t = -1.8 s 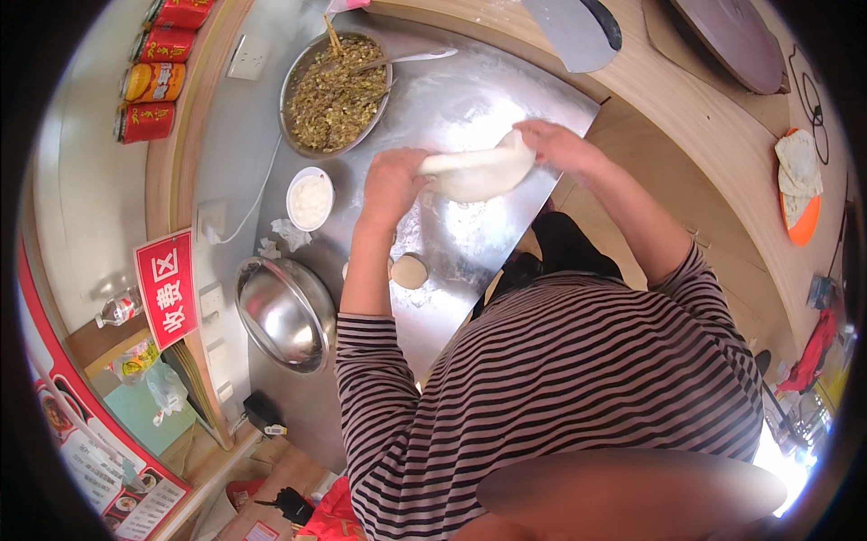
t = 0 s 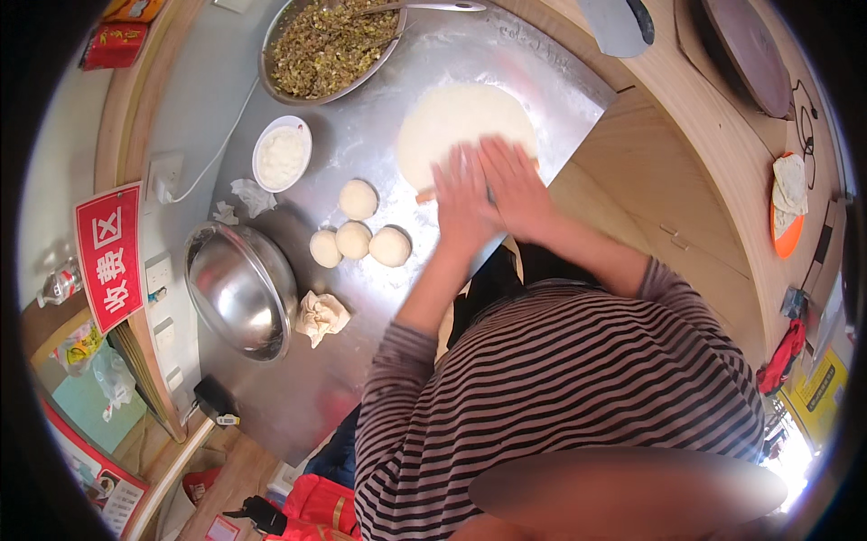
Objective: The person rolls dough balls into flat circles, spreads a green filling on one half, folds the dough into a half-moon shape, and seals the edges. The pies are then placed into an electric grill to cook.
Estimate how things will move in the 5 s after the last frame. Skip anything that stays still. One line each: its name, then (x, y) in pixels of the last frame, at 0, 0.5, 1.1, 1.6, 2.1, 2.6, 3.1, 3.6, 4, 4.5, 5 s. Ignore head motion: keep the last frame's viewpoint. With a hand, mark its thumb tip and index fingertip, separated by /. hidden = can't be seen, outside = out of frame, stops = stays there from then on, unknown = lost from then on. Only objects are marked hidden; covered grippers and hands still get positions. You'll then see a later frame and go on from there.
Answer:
flat round dough sheet: (463, 133) (461, 105) (448, 99) (461, 137) (460, 143) (444, 149) (462, 134) (476, 108) (464, 109) (470, 146) (468, 136)
wooden rolling pin: (477, 180) (454, 113) (455, 112) (483, 200) (527, 192) (553, 151) (486, 119) (492, 124) (481, 144) (487, 193) (481, 184)
left hand: (501, 194)/(474, 148) (478, 122)/(442, 67) (479, 152)/(432, 94) (493, 231)/(447, 184) (402, 139)/(383, 138) (414, 164)/(405, 162) (444, 166)/(434, 165) (444, 112)/(454, 112) (477, 160)/(464, 125) (498, 233)/(480, 187) (502, 214)/(470, 153)
right hand: (473, 192)/(481, 143) (432, 112)/(443, 64) (453, 128)/(451, 84) (521, 206)/(518, 169) (561, 205)/(562, 190) (580, 179)/(585, 164) (524, 140)/(524, 121) (551, 123)/(543, 104) (478, 153)/(478, 118) (486, 238)/(492, 189) (473, 201)/(480, 151)

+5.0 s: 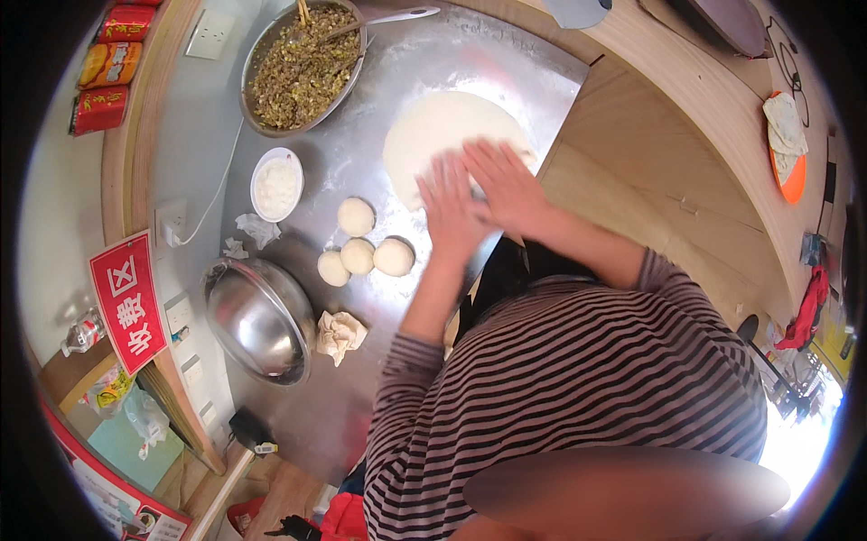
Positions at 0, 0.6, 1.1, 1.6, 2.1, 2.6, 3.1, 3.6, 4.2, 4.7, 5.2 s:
flat round dough sheet: (452, 138) (442, 123) (455, 134) stops
wooden rolling pin: (471, 183) (476, 200) (479, 216) (477, 175) (472, 99) (484, 60) (514, 64) stops
electric grill with mauve lid: (726, 22) (726, 22) (726, 22) (726, 22) (726, 22) (726, 22) outside hidden hidden hidden hidden
left hand: (500, 209)/(456, 153) (487, 186)/(432, 124) (454, 230)/(432, 196) (420, 180)/(402, 151) (450, 89)/(424, 57) (439, 171)/(411, 146) (465, 137)/(447, 114) (521, 48)/(512, 25) outside outside (714, 30)/(713, 22)
right hand: (467, 201)/(466, 151) (442, 162)/(441, 118) (525, 218)/(510, 197) (527, 188)/(517, 170) (513, 103)/(502, 91) (511, 89)/(514, 77) outside unknown

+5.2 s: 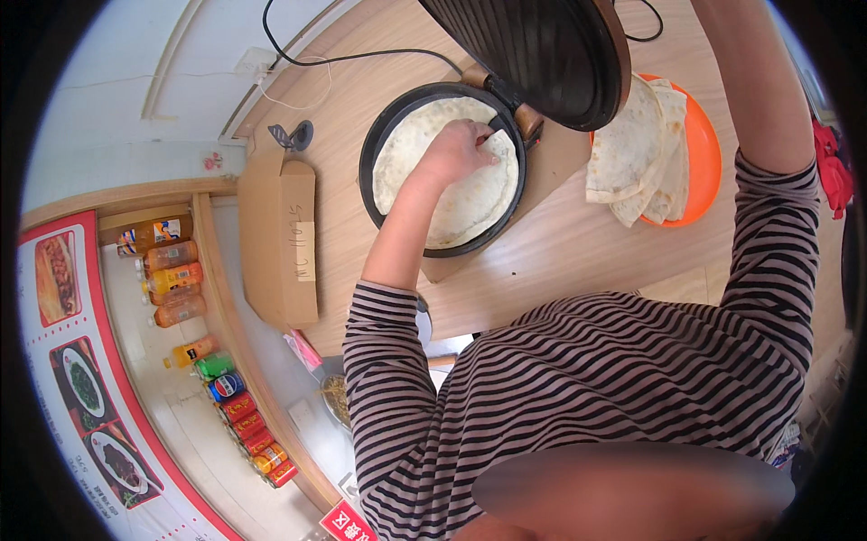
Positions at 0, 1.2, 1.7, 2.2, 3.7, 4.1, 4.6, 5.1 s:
electric grill with mauve lid: (542, 54) hidden hidden hidden (524, 31) (539, 35) (537, 33) (532, 37)
half-moon pie, pale: (417, 135) (417, 135) (417, 135) (430, 143) (420, 109) (427, 149) (438, 137) (435, 141)
left hand: (491, 162)/(486, 141) (392, 223)/(405, 204) (406, 203)/(413, 190) (392, 154)/(393, 141) (357, 144)/(370, 139) (353, 164)/(376, 146) (431, 157)/(447, 129) (403, 135)/(397, 129)

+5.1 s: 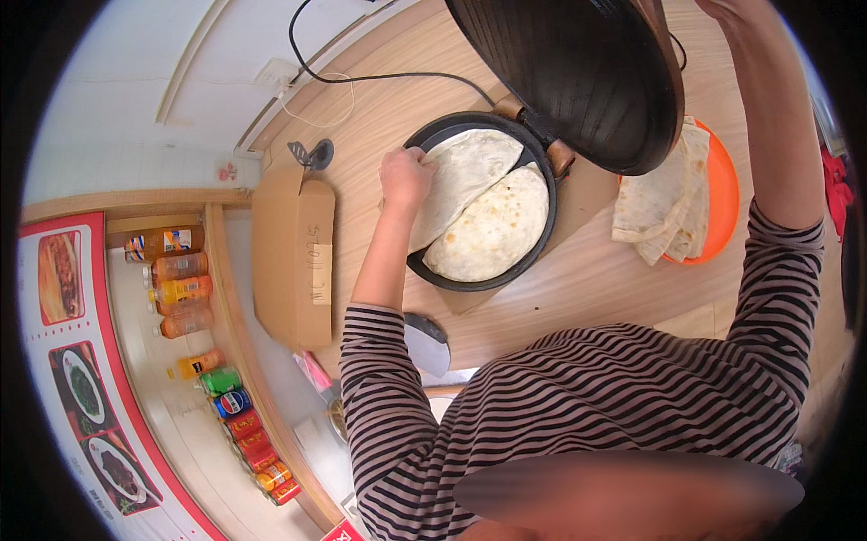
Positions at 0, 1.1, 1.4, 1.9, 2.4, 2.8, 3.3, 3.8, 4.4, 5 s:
flat round dough sheet: (440, 408) (440, 408) (440, 408) (440, 408) (440, 408) (444, 446) (443, 446) (451, 446) (404, 449) (428, 427)
wooden rolling pin: (440, 391) (440, 391) (440, 391) (440, 391) (440, 391) (440, 373) (453, 416) (464, 419) (418, 427) (456, 420)
electric grill with mauve lid: (572, 78) (514, 116) (406, 219) (436, 224) (430, 318) stops
left hand: (428, 164)/(421, 157) (377, 186)/(381, 182) (413, 226)/(415, 219) (363, 302)/(363, 297) (463, 405)/(454, 406) (456, 434)/(456, 439) (458, 432)/(465, 434) (447, 440)/(436, 427) (431, 450)/(417, 448) (474, 417)/(446, 413)
right hand: outside outside (332, 51)/(380, 40) (378, 263)/(388, 237) (393, 381)/(381, 366) (467, 374)/(465, 366) (482, 421)/(480, 416) (484, 411)/(479, 411) (428, 412)/(413, 413) (463, 434)/(440, 418)

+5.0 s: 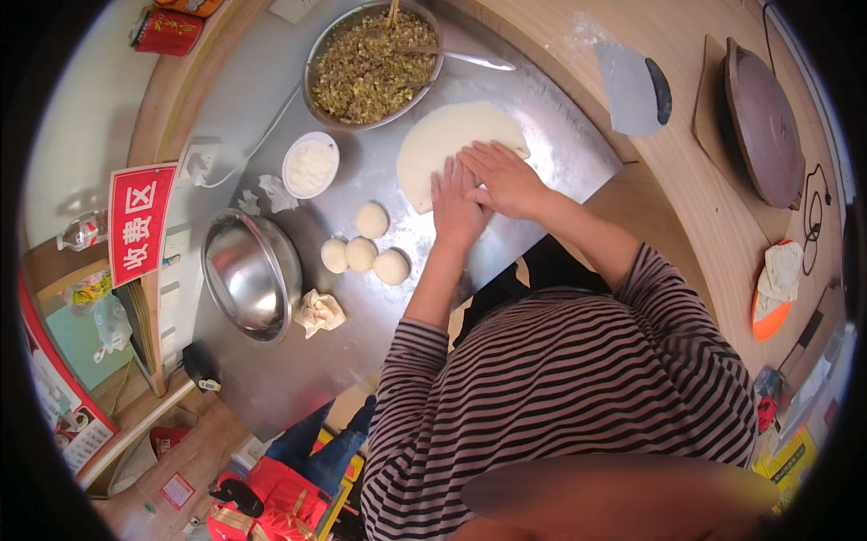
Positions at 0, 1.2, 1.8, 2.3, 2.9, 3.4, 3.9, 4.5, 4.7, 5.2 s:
flat round dough sheet: (455, 146) (481, 188) stops
wooden rolling pin: (474, 179) (493, 244) (521, 190) (527, 174) (482, 221) (467, 258) (485, 154) (494, 115) (506, 129) (469, 148)
left hand: (492, 198)/(471, 160) (519, 307)/(507, 248) (500, 194)/(500, 152) (500, 148)/(497, 112) (461, 235)/(446, 186) (459, 280)/(432, 236) (482, 137)/(468, 100) (483, 127)/(461, 91) (499, 152)/(475, 109) (515, 146)/(500, 105)
right hand: (471, 200)/(467, 156) (531, 249)/(524, 220) (553, 215)/(552, 191) (562, 194)/(559, 176) (525, 245)/(522, 225) (506, 273)/(495, 251) (518, 171)/(506, 145) (532, 119)/(519, 104) (542, 130)/(530, 116) (512, 180)/(505, 165)

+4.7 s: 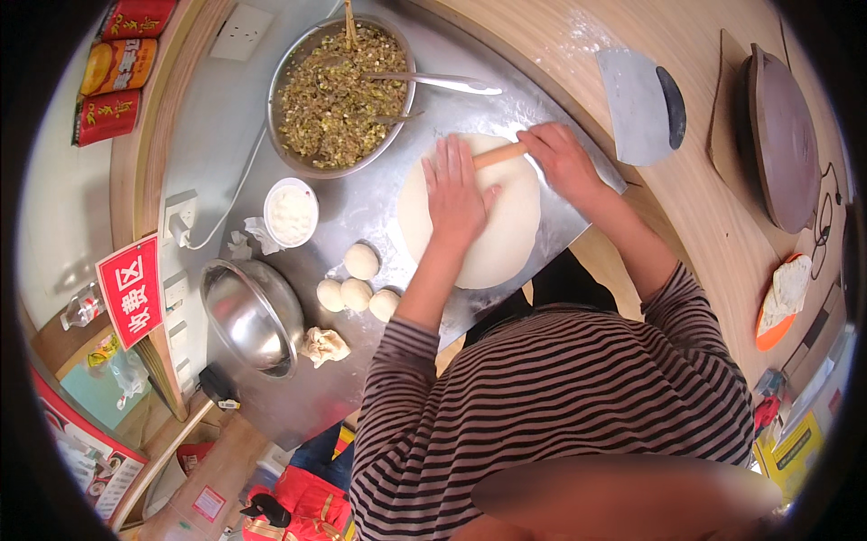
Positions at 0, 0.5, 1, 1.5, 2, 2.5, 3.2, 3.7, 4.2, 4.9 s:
wooden rolling pin: (493, 156) (448, 183) (429, 209) (505, 255) (543, 192) (543, 118) (541, 133) stops
long metal spoon: (436, 81) (436, 81) (436, 81) (436, 81) (436, 81) (436, 81) (436, 81) (418, 81) (419, 84) (407, 97)
left hand: (488, 176)/(457, 132) (504, 168)/(485, 123) (432, 209)/(392, 172) (539, 317)/(520, 254) (510, 170)/(498, 127) (479, 232)/(434, 194) (490, 240)/(450, 199) (451, 259)/(422, 246) stops
right hand: (533, 148)/(520, 133) (503, 207)/(495, 191) (468, 187)/(458, 181) (557, 237)/(540, 220) (579, 200)/(572, 178) (564, 159)/(570, 142) (474, 185)/(467, 143) (411, 112)/(414, 109) (381, 107)/(383, 107) (391, 109)/(384, 110)

